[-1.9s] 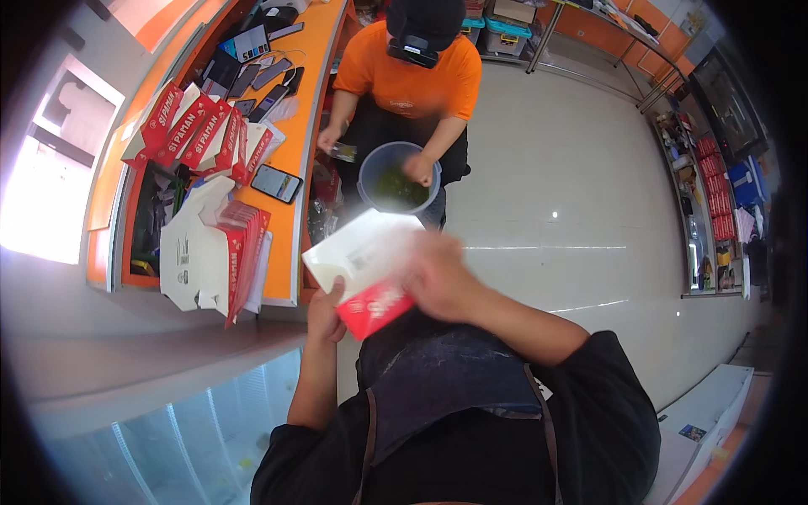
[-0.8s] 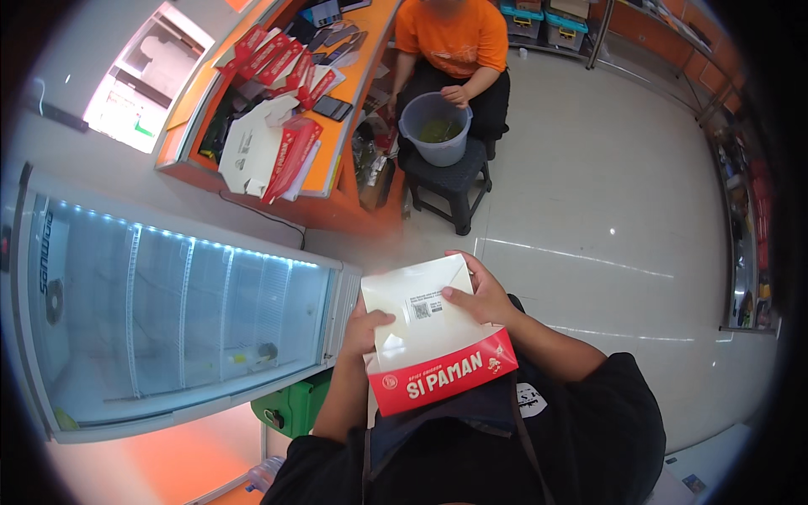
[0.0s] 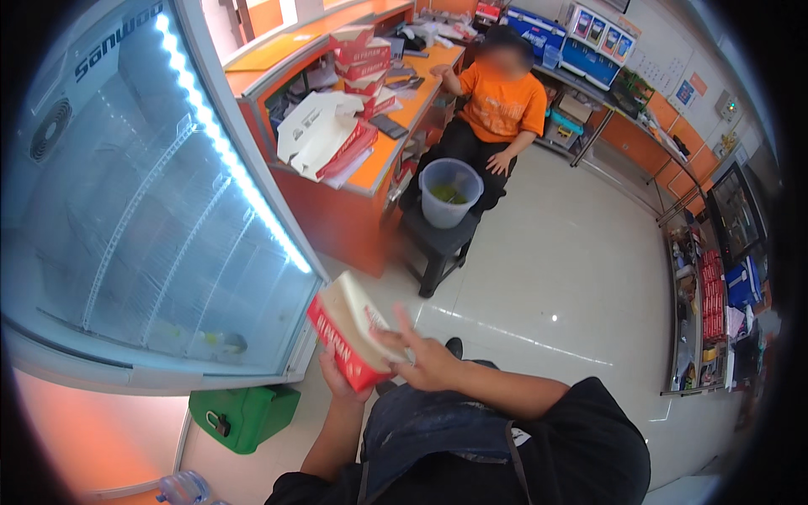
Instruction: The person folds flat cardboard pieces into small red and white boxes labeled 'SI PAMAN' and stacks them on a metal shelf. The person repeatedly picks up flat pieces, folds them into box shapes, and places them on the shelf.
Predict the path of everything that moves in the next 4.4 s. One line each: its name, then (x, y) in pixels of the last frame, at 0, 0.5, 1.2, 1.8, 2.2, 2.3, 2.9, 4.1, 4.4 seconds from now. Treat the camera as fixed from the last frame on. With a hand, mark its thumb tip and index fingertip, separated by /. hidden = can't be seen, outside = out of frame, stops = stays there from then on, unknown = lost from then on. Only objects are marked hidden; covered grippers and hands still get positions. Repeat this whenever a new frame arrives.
red and white SI PAMAN cardboard box: (356, 333) (376, 284) (522, 238) (516, 257) (473, 186) (458, 183) (402, 142) (453, 148) (455, 150)
left hand: (331, 346)/(351, 320) (327, 304)/(345, 270) (503, 235)/(503, 230) (492, 244)/(507, 231) (448, 180)/(458, 164) (431, 178)/(442, 165) (375, 136)/(395, 132) (428, 151)/(410, 151) (441, 148)/(412, 137)
right hand: (392, 366)/(397, 306) (431, 295)/(429, 282) (542, 282)/(556, 261) (542, 280)/(533, 252) (515, 215)/(507, 183) (500, 208)/(489, 177) (437, 165)/(435, 133) (481, 142)/(462, 146) (480, 144)/(463, 149)

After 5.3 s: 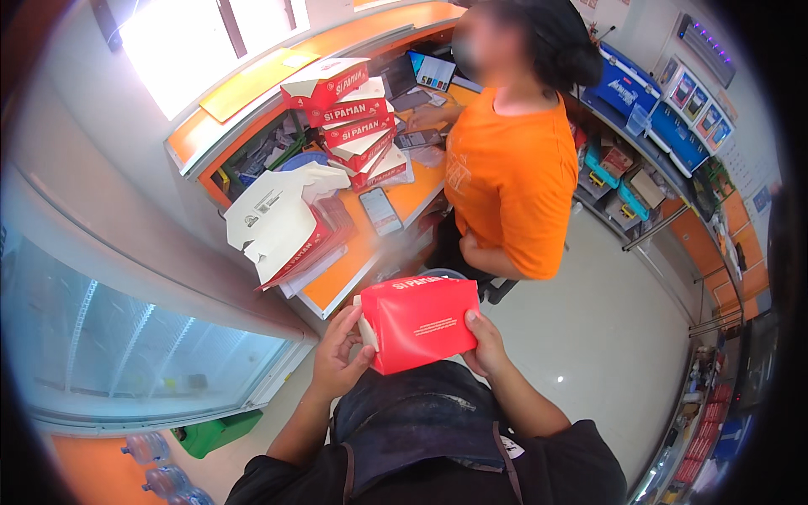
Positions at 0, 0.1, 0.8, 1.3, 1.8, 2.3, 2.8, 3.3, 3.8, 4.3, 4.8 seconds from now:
red and white SI PAMAN cardboard box: (419, 323) (403, 316) (323, 300) (323, 307) (353, 295) (412, 268) (426, 239) (421, 180) stops
red and white SI PAMAN cardboard box: (278, 217) (278, 217) (278, 217) (278, 217) (278, 217) (278, 217) (278, 217) (278, 217) (278, 217) (277, 232) (337, 278)
left hand: (371, 351)/(357, 309) (361, 336)/(345, 300) (336, 322)/(320, 268) (334, 312)/(326, 281) (358, 320)/(349, 269) (391, 302)/(373, 262) (407, 300)/(417, 271) (389, 319)/(369, 275) (306, 260)/(289, 241) (311, 260)/(309, 258) (383, 316)/(380, 285)
right hand: (471, 308)/(450, 304) (466, 304)/(443, 302) (483, 296)/(455, 276) (469, 322)/(440, 306) (474, 291)/(451, 280) (474, 289)/(467, 268) (479, 251)/(463, 242) (426, 192)/(442, 180) (452, 181)/(458, 186) (447, 220)/(454, 215) (386, 256)/(377, 222)

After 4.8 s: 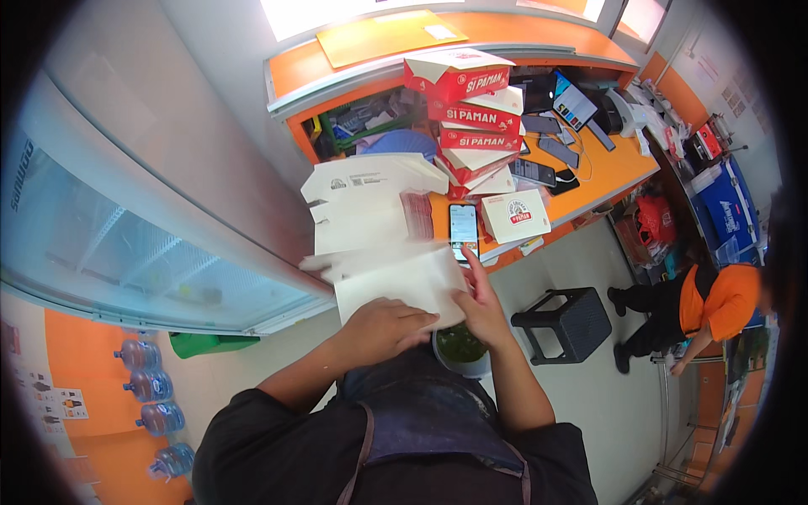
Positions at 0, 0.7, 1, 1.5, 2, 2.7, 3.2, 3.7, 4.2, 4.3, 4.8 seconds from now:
red and white SI PAMAN cardboard box: (394, 288) (428, 330) (433, 341) (429, 344) (429, 341) (436, 328) (450, 335) (461, 325) (470, 308) (480, 308) (508, 346)
left hand: (419, 351)/(433, 320) (418, 377)/(419, 372) (410, 380)/(426, 382) (430, 370)/(432, 371) (428, 367)/(431, 367) (428, 370)/(430, 369) (448, 375)/(451, 373) (432, 363)/(441, 360) (450, 347)/(467, 334) (465, 343)/(483, 328) (488, 334)/(496, 331)
right hand: (453, 292)/(461, 250) (459, 357)/(459, 336) (467, 389)/(472, 376) (444, 397)/(448, 377) (460, 355)/(469, 342) (450, 374)/(458, 360) (470, 370)/(484, 362) (458, 384)/(461, 375) (454, 365)/(461, 359) (465, 365)/(473, 355) (524, 381)/(528, 373)

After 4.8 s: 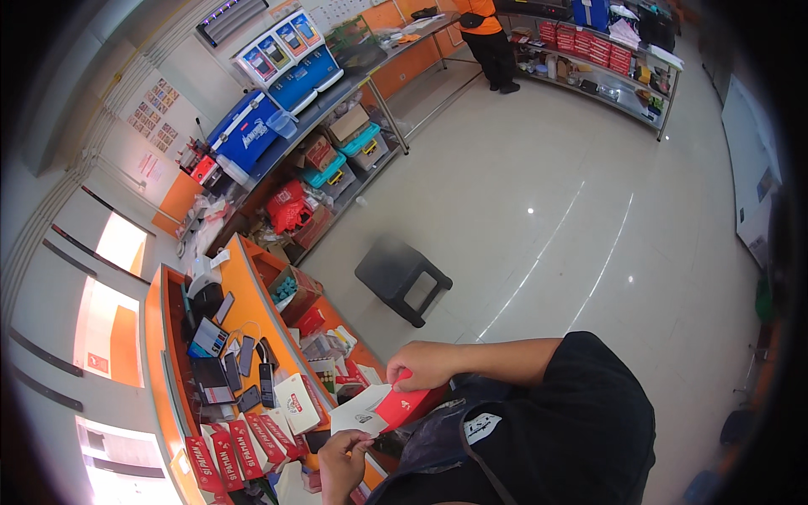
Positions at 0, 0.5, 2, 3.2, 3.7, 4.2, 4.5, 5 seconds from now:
red and white SI PAMAN cardboard box: (381, 409) (389, 417) (400, 398) (499, 457) (576, 384) (628, 337) (630, 334) (619, 330)
left hand: (367, 440)/(364, 434) (388, 440)/(382, 430) (385, 408)/(384, 399) (465, 462)/(456, 422) (540, 410)/(547, 361) (592, 350)/(599, 320) (594, 332)/(608, 310) (584, 330)/(596, 306)
right hand: (399, 392)/(396, 384) (403, 417)/(398, 410) (396, 416)/(377, 397) (510, 414)/(488, 398) (605, 380)/(602, 336) (661, 338)/(661, 314) (661, 356)/(660, 341) (637, 364)/(647, 337)

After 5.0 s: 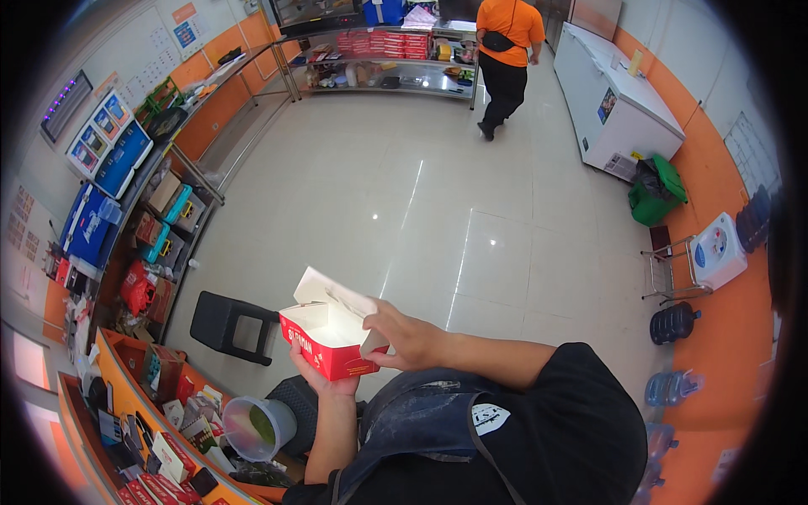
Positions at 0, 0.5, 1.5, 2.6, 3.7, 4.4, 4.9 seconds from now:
red and white SI PAMAN cardboard box: (333, 328) (324, 325) (333, 324) (337, 301) (311, 358) (208, 481) (184, 482)
left hand: (292, 339)/(313, 310) (286, 325)/(309, 296) (290, 327)/(316, 296) (302, 321)/(328, 306) (323, 361)/(289, 353) (256, 467)/(226, 463) (223, 489)/(215, 487)
right hand: (373, 356)/(364, 328) (368, 357)/(338, 330) (375, 350)/(346, 316) (385, 313)/(393, 261) (380, 290)/(361, 290) (226, 394)/(236, 406) (183, 438)/(196, 447)

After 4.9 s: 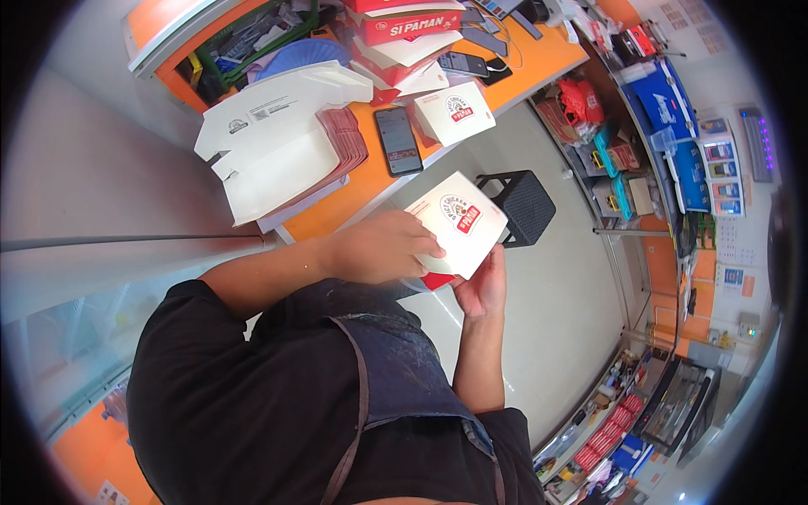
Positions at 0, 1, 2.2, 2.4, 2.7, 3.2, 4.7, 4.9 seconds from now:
red and white SI PAMAN cardboard box: (454, 227) (453, 89) (481, 113) stops
red and white SI PAMAN cardboard box: (278, 141) (270, 144) (509, 327) (489, 341) (474, 358) (453, 331) (491, 341) (503, 350)
left hand: (411, 276)/(422, 270) (318, 191)/(320, 188) (436, 299)/(449, 318) (417, 317)/(424, 324) (411, 313)/(413, 323) (419, 309)/(416, 310) (438, 304)/(462, 291) (460, 299)/(471, 292)
right hand: (494, 235)/(466, 220) (475, 117)/(483, 117) (502, 349)/(482, 333) (473, 357)/(479, 343) (434, 362)/(441, 348) (439, 336)/(450, 330) (464, 353)/(469, 347) (488, 361)/(491, 355)

